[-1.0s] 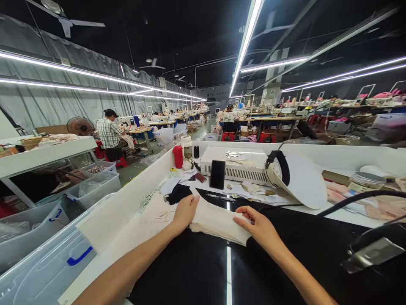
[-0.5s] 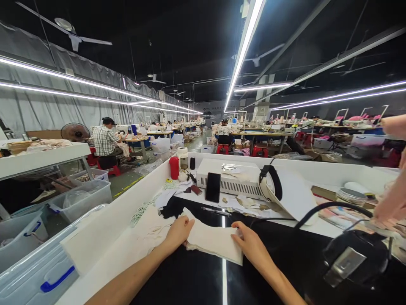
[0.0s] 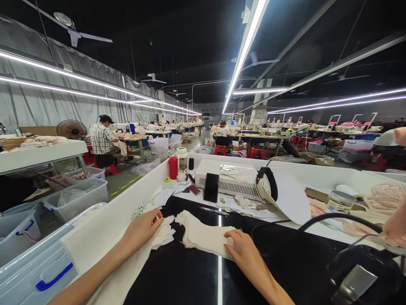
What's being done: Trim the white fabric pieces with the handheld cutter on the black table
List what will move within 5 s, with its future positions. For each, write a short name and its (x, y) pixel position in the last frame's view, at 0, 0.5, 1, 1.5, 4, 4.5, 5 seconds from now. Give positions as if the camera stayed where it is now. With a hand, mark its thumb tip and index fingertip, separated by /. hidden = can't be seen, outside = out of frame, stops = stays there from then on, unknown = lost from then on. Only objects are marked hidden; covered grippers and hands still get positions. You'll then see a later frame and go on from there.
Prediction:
black handheld electric cutter: (360, 279) (360, 279) (360, 279) (360, 279) (360, 279) (360, 279) (340, 295)
left hand: (161, 219)/(160, 222) (141, 229)/(138, 236) (146, 229)/(143, 230) (150, 222)/(145, 230) outside outside outside
right hand: (227, 243)/(223, 239) (219, 252)/(216, 252) (216, 262)/(215, 258) (200, 273)/(198, 266) unknown

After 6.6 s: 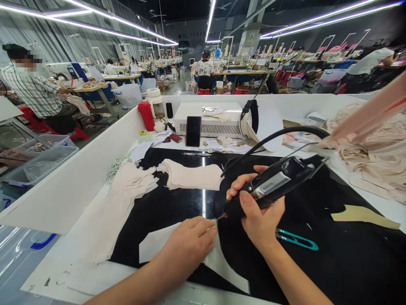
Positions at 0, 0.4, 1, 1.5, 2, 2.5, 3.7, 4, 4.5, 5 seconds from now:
black handheld electric cutter: (271, 185) (271, 183) (268, 183) (264, 187) (264, 186) (263, 186) (263, 186) (264, 185) (259, 184) (255, 186)
left hand: (214, 240)/(219, 233) (209, 224)/(210, 223) (208, 223)/(209, 224) (209, 225)/(209, 225) (208, 242)/(215, 241) (209, 244)/(219, 234) stops
right hand: (238, 189)/(256, 170) (237, 187)/(256, 170) (236, 190)/(252, 171) (232, 192)/(248, 174) (231, 190)/(248, 174) (230, 191)/(248, 174) (231, 191)/(246, 174) (231, 189)/(247, 174) (227, 190)/(243, 175) (222, 192)/(238, 177)

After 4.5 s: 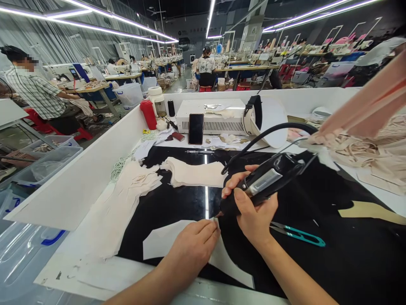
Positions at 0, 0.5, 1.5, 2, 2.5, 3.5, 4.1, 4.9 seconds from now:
white fabric piece: (195, 243) (195, 243) (175, 236) (173, 235) stops
black handheld electric cutter: (264, 180) (261, 182) (268, 191) (279, 201) (307, 209) (302, 213) (315, 220) (320, 228)
left hand: (216, 239)/(221, 230) (215, 237)/(221, 230) (199, 225)/(200, 216) (224, 260)/(219, 247) (223, 262)/(227, 249) (223, 262)/(225, 248) (223, 262)/(225, 249) (214, 257)/(218, 245)
right hand: (231, 186)/(248, 171) (227, 188)/(243, 173) (239, 193)/(250, 179) (244, 205)/(255, 187) (258, 216)/(271, 194) (255, 220)/(266, 197) (265, 228)/(275, 202) (267, 233)/(276, 207)

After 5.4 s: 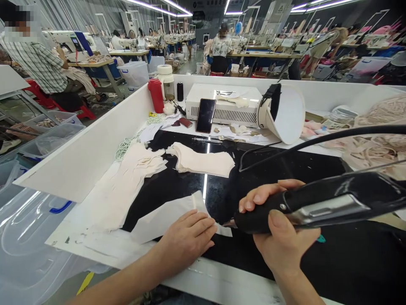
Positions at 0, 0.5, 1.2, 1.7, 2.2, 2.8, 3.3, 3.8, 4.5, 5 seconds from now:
white fabric piece: (174, 214) (174, 214) (174, 214) (174, 215) (173, 215) (194, 237) (192, 236) (189, 237) (189, 240) (189, 242)
black handheld electric cutter: (322, 204) (308, 200) (329, 213) (320, 212) (329, 218) (322, 180) (280, 176) (263, 176) (270, 183) (271, 192)
left hand: (215, 241)/(219, 228) (217, 242)/(220, 228) (216, 241)/(219, 228) (216, 242)/(220, 227) (215, 240)/(219, 228) (197, 234)/(203, 232) (206, 220)/(218, 202) (201, 222)/(210, 203) unknown
right hand: (268, 206)/(282, 185) (256, 202)/(269, 185) (274, 214)/(284, 192) (265, 214)/(275, 196) (268, 215)/(280, 198) (273, 182)/(288, 170) (244, 182)/(258, 171) (232, 180)/(245, 168) (231, 187)/(244, 176) (233, 197)/(242, 182)

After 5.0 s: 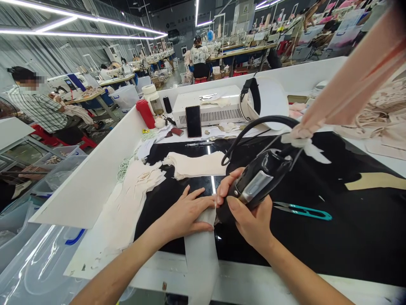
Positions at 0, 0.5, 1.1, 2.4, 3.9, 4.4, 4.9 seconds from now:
white fabric piece: (201, 248) (202, 249) (204, 251) (199, 234) stops
black handheld electric cutter: (257, 182) (257, 182) (280, 166) (277, 184) (247, 163) (254, 164) (254, 165)
left hand: (211, 231)/(217, 208) (212, 231)/(219, 207) (203, 235)/(211, 230) (200, 212)/(208, 208) (203, 213)/(209, 210) (210, 223)/(212, 217) (206, 222)/(213, 220)
right hand: (224, 194)/(231, 178) (225, 193)/(232, 175) (241, 181)/(250, 166) (242, 196)/(249, 176) (218, 173)/(229, 160) (221, 177)/(233, 162) (222, 178)/(231, 164)

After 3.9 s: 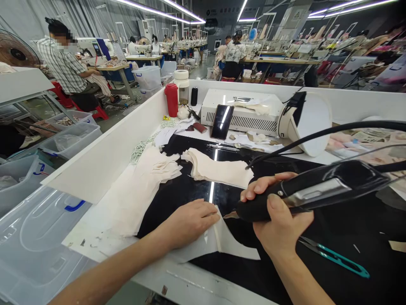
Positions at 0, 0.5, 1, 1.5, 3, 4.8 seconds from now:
white fabric piece: (207, 241) (207, 243) (206, 241) (205, 241) (196, 232) (229, 186)
black handheld electric cutter: (312, 191) (325, 196) (323, 196) (342, 212) (370, 236) hidden
left hand: (213, 220)/(220, 218) (219, 233)/(222, 227) (215, 231)/(223, 230) (215, 233)/(222, 230) (225, 254)/(231, 247) (220, 160)/(228, 154)
right hand: (265, 191)/(279, 178) (270, 197)/(284, 182) (268, 198)/(282, 184) (282, 209)/(294, 193) (299, 228)/(310, 209) (235, 185)/(231, 185)

